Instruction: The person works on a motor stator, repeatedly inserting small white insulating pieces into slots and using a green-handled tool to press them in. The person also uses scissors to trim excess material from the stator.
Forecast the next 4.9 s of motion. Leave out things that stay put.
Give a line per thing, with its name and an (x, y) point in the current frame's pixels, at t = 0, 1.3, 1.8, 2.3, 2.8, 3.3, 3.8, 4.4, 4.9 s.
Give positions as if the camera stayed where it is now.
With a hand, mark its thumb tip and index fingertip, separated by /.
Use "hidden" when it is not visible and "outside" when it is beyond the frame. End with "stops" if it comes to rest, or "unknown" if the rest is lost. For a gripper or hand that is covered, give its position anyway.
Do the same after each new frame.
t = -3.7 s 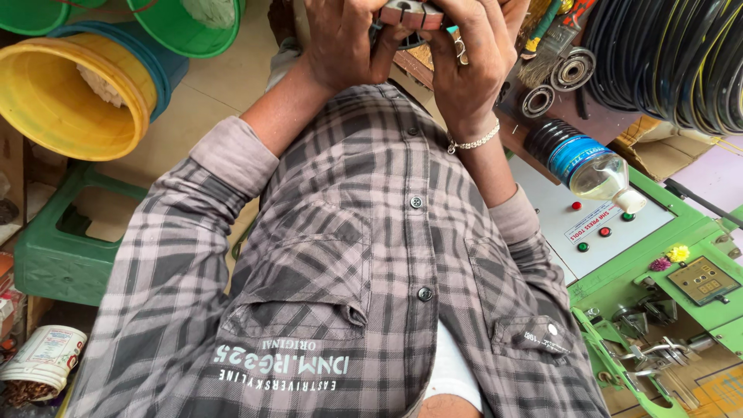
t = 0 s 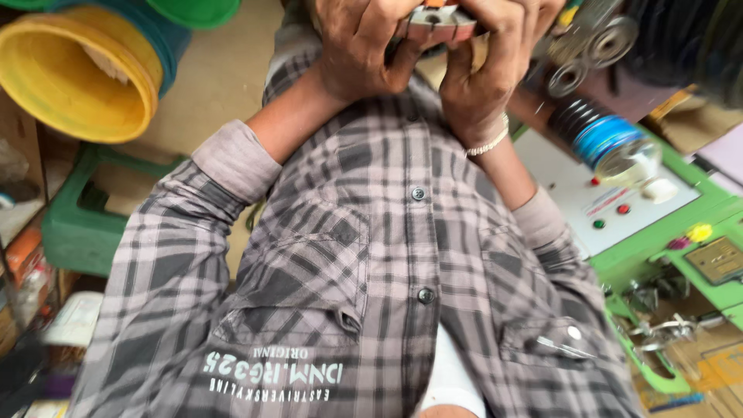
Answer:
motor stator with copper windings and shaft: (439, 21) outside outside outside outside outside outside outside outside
green-handled screwdriver: hidden (630, 9) (630, 9) (630, 9) hidden hidden hidden (600, 8) (500, 35)
left hand: (422, 31)/outside outside outside outside outside outside outside outside outside
right hand: (461, 29)/(467, 10) outside outside outside outside outside outside (546, 12)/outside (446, 36)/(527, 25)

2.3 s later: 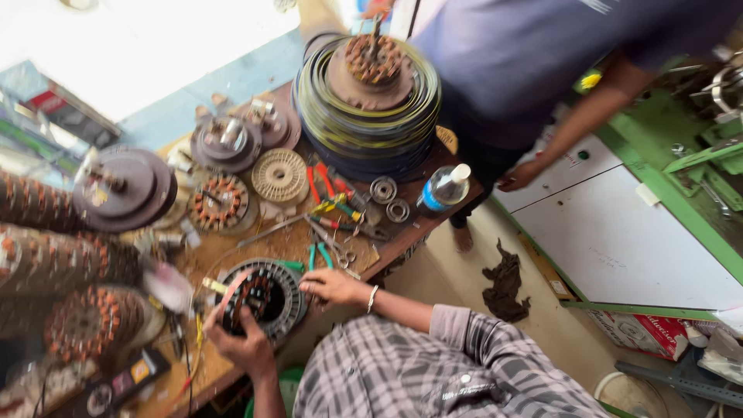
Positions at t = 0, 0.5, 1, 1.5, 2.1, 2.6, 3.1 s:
motor stator with copper windings and shaft: (241, 298) (222, 303) (246, 308) (264, 316) (262, 336) stops
green-handled screwdriver: (346, 210) hidden hidden hidden (278, 301) (281, 333) (260, 333)
left hand: (244, 305)/(223, 308) (208, 327)/(198, 320) (247, 323)/(238, 324) (281, 326)/(255, 333) (275, 338)/(253, 352) stops
right hand: (300, 287)/(299, 288) (334, 258)/(329, 259) (306, 249)/(302, 245) (322, 186)/(318, 184) (264, 330)/(258, 287) (267, 361)/(264, 339) (248, 357)/(241, 333)

